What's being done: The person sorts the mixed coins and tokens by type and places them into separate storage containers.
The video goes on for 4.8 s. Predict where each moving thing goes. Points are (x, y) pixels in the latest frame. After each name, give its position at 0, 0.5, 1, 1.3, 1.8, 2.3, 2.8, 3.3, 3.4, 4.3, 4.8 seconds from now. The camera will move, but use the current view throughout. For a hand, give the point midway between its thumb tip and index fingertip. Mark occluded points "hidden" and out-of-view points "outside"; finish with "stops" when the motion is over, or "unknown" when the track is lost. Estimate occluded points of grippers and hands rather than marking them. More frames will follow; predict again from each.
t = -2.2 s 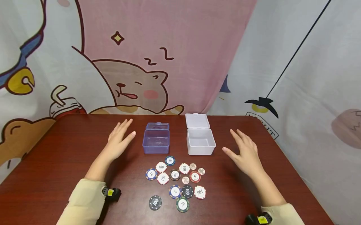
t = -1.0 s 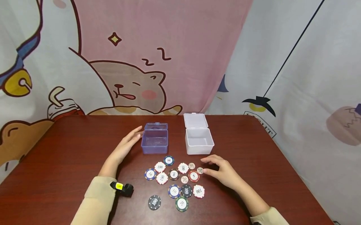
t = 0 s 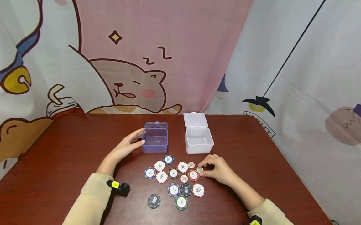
small silver coin: (200, 169) (201, 170) (201, 169) (201, 169) (200, 172) (195, 170) (185, 165) (176, 157) (173, 154) (163, 137) (160, 133)
right hand: (203, 171) (204, 172) (204, 173) (204, 172) (205, 170) (200, 168) (191, 164) (181, 156) (179, 154) (168, 136) (165, 130)

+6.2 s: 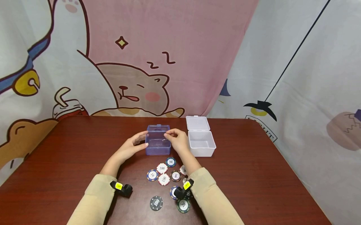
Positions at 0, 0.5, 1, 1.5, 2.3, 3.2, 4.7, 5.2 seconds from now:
small silver coin: (193, 168) (193, 168) (193, 168) (193, 168) (193, 168) (193, 168) (187, 167) (178, 162)
right hand: (169, 134) (167, 135) (170, 145) (178, 155) (195, 166) (196, 168) (192, 166) (183, 162)

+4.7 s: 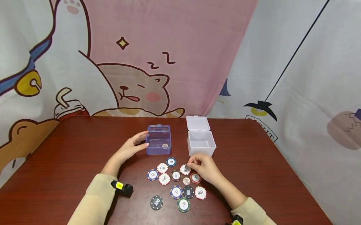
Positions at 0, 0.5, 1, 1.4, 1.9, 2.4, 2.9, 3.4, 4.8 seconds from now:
small silver coin: (187, 167) (178, 162) (170, 153) (167, 145) (163, 137) (163, 136) (164, 137) (163, 150) (163, 150)
right hand: (193, 166) (183, 162) (177, 152) (173, 144) (169, 136) (169, 135) (170, 136) (169, 134) (175, 159)

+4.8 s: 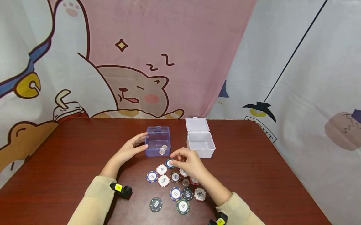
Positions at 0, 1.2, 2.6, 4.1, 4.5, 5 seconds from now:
small silver coin: (186, 182) (186, 183) (186, 183) (178, 169) (171, 161) (166, 151)
right hand: (174, 161) (189, 181) (190, 183) (184, 167) (177, 159) (172, 150)

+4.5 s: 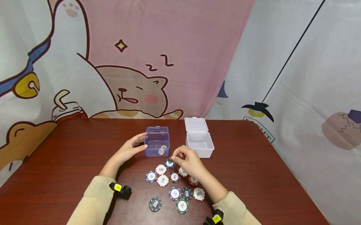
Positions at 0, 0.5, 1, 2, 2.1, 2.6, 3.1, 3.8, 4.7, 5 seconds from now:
small silver coin: (170, 161) (166, 151) (163, 141) (162, 138) (161, 138) (163, 148) stops
right hand: (177, 159) (172, 150) (170, 141) (168, 137) (168, 137) (167, 137) (167, 136) (168, 140) (179, 134) (188, 132)

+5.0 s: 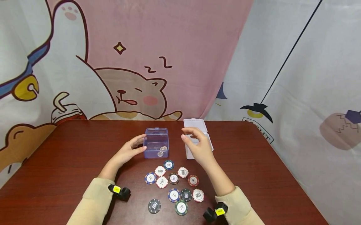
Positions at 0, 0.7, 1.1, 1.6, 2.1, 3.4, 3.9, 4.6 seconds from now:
left hand: (149, 142) (149, 141) (149, 141) (149, 142) (149, 142) (145, 140) (140, 153) (148, 175)
right hand: (186, 134) (211, 129) (217, 131) (218, 136) (215, 139) stops

